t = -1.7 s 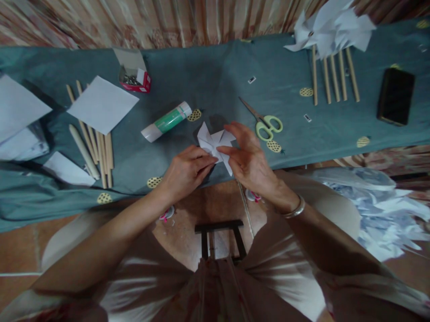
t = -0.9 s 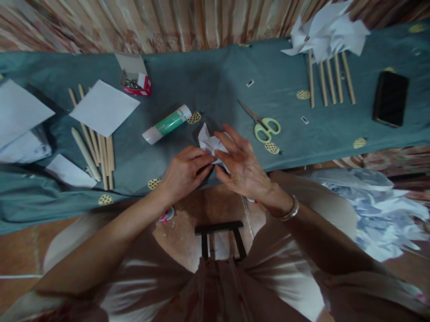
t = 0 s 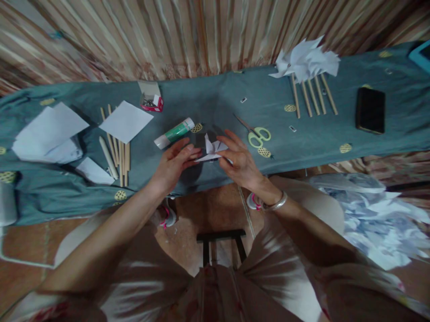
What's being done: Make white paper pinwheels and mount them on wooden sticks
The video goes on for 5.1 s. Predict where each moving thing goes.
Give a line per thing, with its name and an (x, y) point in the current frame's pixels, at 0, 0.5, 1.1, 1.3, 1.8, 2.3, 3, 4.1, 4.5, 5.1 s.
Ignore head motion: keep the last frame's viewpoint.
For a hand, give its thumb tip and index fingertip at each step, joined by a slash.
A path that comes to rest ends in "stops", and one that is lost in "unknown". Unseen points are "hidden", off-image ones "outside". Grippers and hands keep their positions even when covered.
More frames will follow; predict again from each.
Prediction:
white paper pinwheel: (212, 151) (208, 148) (200, 146) (199, 145) (201, 138) (205, 129) (197, 121) (191, 126) (179, 123) (80, 98)
left hand: (195, 145)/(192, 142) (201, 142)/(207, 145) (204, 152)/(199, 141) (203, 151)/(200, 142) (202, 141)/(199, 132) (204, 133)/(199, 124) (197, 123)/(190, 114) (189, 128)/(184, 122) (178, 126)/(174, 120) (85, 102)/(79, 104)
right hand: (222, 158)/(214, 159) (215, 160)/(207, 155) (202, 169)/(196, 151) (203, 168)/(197, 152) (215, 148)/(219, 113) (213, 130)/(214, 121) (220, 127)/(222, 120) (189, 130)/(197, 120) (179, 126)/(188, 120) (154, 104)/(149, 106)

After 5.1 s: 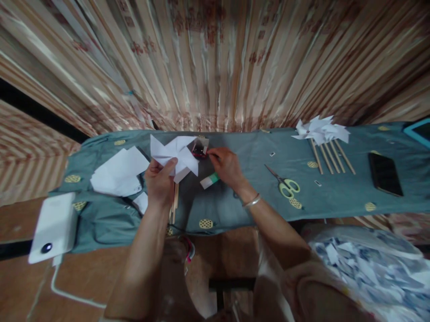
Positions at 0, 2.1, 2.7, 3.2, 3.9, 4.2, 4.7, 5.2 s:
white paper pinwheel: (175, 156) (172, 152) (171, 152) (168, 148) (169, 147) (168, 149) (191, 150) (243, 168)
left hand: (180, 159)/(171, 158) (175, 156)/(169, 154) (175, 156)/(168, 153) (174, 153)/(165, 152) (173, 151)/(163, 151) (173, 151)/(164, 150) (194, 154)/(186, 151) (246, 172)/(238, 165)

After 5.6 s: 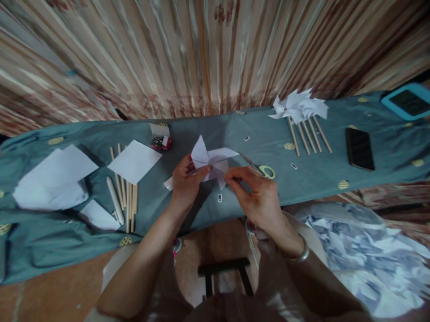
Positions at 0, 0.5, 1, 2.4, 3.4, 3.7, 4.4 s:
white paper pinwheel: (211, 164) (214, 165) (214, 167) (211, 168) (212, 169) (212, 169) (217, 171)
small metal thumbtack: (225, 177) (219, 173) (218, 173) (217, 173) (216, 171) (214, 170) (217, 173)
left hand: (213, 167)/(206, 159) (218, 172)/(209, 161) (218, 173)/(209, 163) (217, 174)/(208, 161) (215, 171)/(208, 162) (214, 170)/(208, 162) (219, 174)/(214, 167)
right hand: (230, 180)/(224, 182) (222, 176)/(221, 178) (220, 175)/(220, 175) (219, 175)/(219, 175) (222, 172)/(227, 159) (229, 165)/(227, 160) (219, 174)/(221, 171)

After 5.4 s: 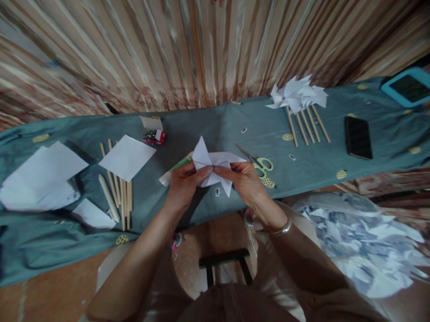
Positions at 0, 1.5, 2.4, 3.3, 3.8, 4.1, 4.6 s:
white paper pinwheel: (214, 166) (213, 167) (209, 165) (225, 163) stops
small metal thumbtack: (212, 167) (213, 168) (209, 167) (227, 164) stops
left hand: (215, 167)/(212, 167) (215, 171)/(211, 167) (211, 170)/(208, 165) (170, 162)/(170, 157) (148, 161)/(150, 156) (132, 174)/(136, 173) (131, 182)/(129, 177)
right hand: (213, 170)/(216, 170) (213, 169)/(216, 170) (211, 169)/(214, 170) (226, 167)/(227, 166) stops

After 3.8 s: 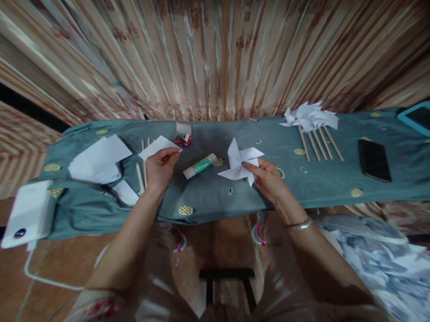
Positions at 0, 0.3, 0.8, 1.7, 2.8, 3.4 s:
white paper pinwheel: (241, 163) (243, 164) (243, 163) (240, 162) (230, 211) (225, 203)
wooden stick: hidden hidden hidden (158, 198) (214, 219) (220, 233)
small metal thumbtack: (243, 164) (245, 164) (245, 164) (241, 163) (235, 212) (229, 206)
square white paper sheet: (160, 149) (160, 149) (160, 149) (165, 161) (163, 148) (163, 148)
left hand: (179, 154)/(179, 151) (163, 164)/(165, 165) (159, 171)/(158, 168) (161, 188)/(160, 179) (216, 230)/(213, 225) (226, 224)/(223, 224)
right hand: (242, 164)/(242, 163) (244, 165)/(244, 164) (244, 164)/(243, 164) (242, 165)/(242, 162) (236, 214)/(232, 209) (230, 208)/(223, 203)

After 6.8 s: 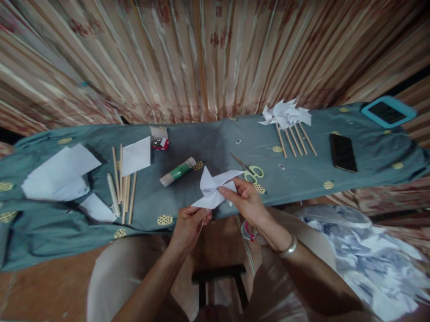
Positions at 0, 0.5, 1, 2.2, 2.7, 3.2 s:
white paper pinwheel: (216, 189) (196, 206) (192, 206) stops
wooden stick: (201, 229) (192, 253) (195, 250) (201, 245) (204, 245) (208, 242)
small metal thumbtack: (218, 189) (197, 206) hidden hidden hidden hidden
left hand: (214, 208)/(209, 215) (201, 231)/(198, 228) (200, 227)/(196, 228) (203, 226)/(199, 223) stops
right hand: (217, 190)/(217, 187) (197, 209)/(197, 206) (193, 206)/(197, 209) (197, 206)/(200, 201) stops

